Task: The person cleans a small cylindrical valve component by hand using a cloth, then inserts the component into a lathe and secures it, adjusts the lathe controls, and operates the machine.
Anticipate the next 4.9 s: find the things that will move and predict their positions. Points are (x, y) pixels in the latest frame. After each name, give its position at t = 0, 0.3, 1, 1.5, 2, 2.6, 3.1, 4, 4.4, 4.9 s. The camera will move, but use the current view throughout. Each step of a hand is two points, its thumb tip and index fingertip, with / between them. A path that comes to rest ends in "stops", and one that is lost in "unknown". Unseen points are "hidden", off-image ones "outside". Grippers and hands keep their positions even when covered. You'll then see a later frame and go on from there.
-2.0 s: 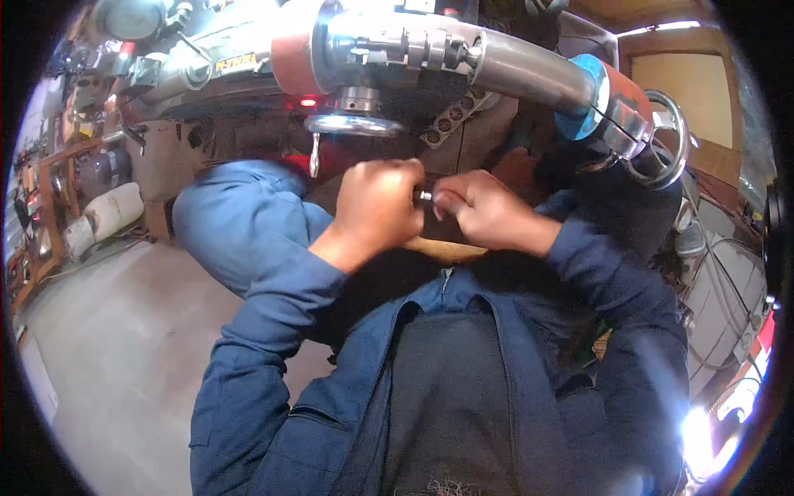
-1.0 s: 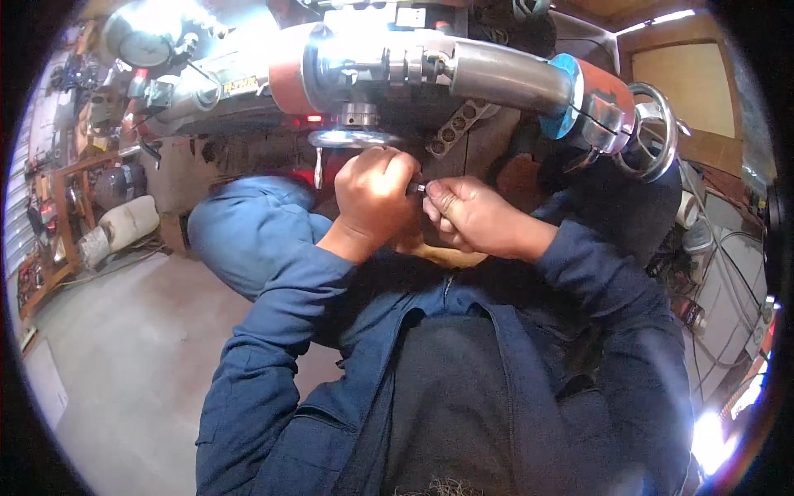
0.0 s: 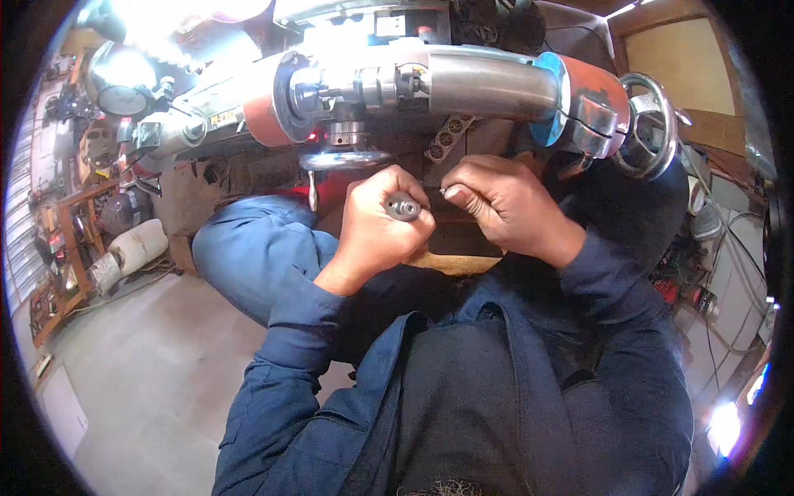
small steel camshaft: (402, 207) (401, 213) (416, 212) (401, 201) (422, 227) (402, 200) (425, 222) (405, 214) (451, 244) outside
small pointed metal tool: (444, 191) (445, 201) (442, 192) (440, 187) (446, 189) (453, 191) (451, 211) (447, 253) (486, 275) hidden
left hand: (421, 206)/(416, 201) (430, 207)/(416, 203) (417, 213)/(409, 202) (412, 198)/(408, 192) (429, 234)/(413, 218) (410, 195)/(405, 188) (430, 230)/(414, 217) (439, 214)/(428, 211) (473, 233)/(471, 225) (557, 463)/(546, 492)
right hand: (451, 194)/(454, 190) (449, 205)/(454, 196) (448, 217)/(452, 213) (448, 197)/(451, 190) (456, 227)/(453, 220) (451, 196)/(455, 204) (454, 226)/(451, 216) (439, 248)/(421, 220) (498, 276)/(512, 262) (663, 253)/(672, 252)

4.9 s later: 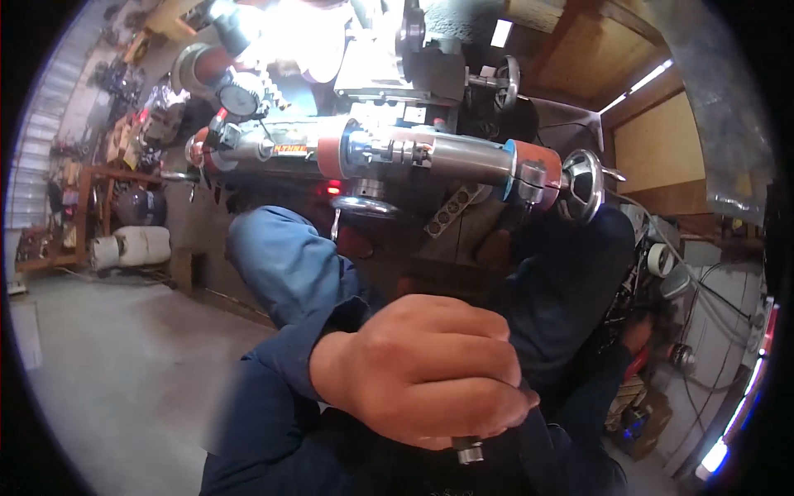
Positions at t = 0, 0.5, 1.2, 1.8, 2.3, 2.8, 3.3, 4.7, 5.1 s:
small steel camshaft: (466, 444) (276, 186) (308, 157) (311, 155) (310, 148) (315, 149) (308, 149) (307, 148) (299, 151)
round metal tailstock knob: (195, 150) (195, 150) (195, 150) (195, 150) (195, 150) (195, 150) (218, 146) (211, 145) (206, 148)
left hand: (518, 396)/(510, 401) (254, 179)/(264, 168) (293, 163)/(298, 146) (293, 161)/(310, 143) (301, 152)/(311, 140) (301, 152)/(313, 142) (173, 165)/(188, 151) (183, 137)/(209, 112) (188, 152)/(197, 123)
right hand: (637, 319)/(646, 317) (635, 254)/(650, 264) (636, 255)/(655, 265) (545, 266)/(555, 256) (320, 161)/(300, 124) (316, 161)/(304, 130) (310, 166)/(300, 134) (318, 160)/(307, 126) (523, 132)/(545, 97)

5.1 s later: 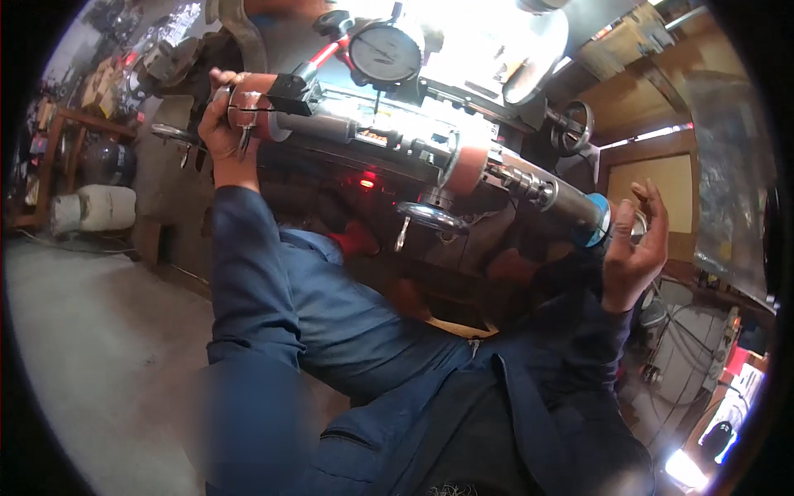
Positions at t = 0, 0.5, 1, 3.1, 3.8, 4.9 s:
chrome spoked spindle handwheel: (639, 226) (639, 226) (632, 239) (627, 237) (628, 239) (630, 247)
left hand: (214, 99)/(231, 63) (215, 96)/(217, 78) (212, 77)/(226, 75) (212, 79)/(231, 74) (196, 99)/(222, 57) (190, 100)/(221, 63)
right hand: (627, 204)/(647, 181) (614, 210)/(612, 191) (649, 226)/(651, 205) (620, 241)/(619, 236) (657, 231)/(649, 224) (643, 212)/(650, 193)

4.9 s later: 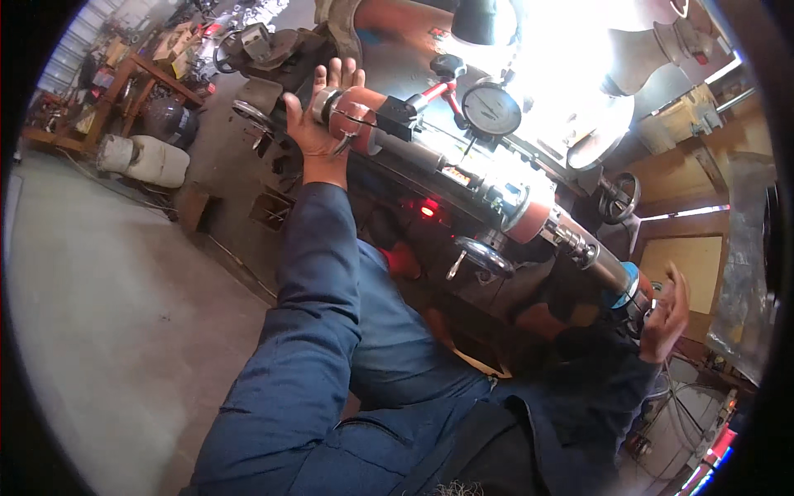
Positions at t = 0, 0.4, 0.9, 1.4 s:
left hand: (290, 91)/(324, 66) (328, 97)/(322, 87) (417, 185)/(422, 182) (456, 185)/(452, 170)
right hand: (668, 282)/(678, 266) (646, 268)/(643, 255) (667, 299)/(664, 289) (636, 320)/(642, 310)

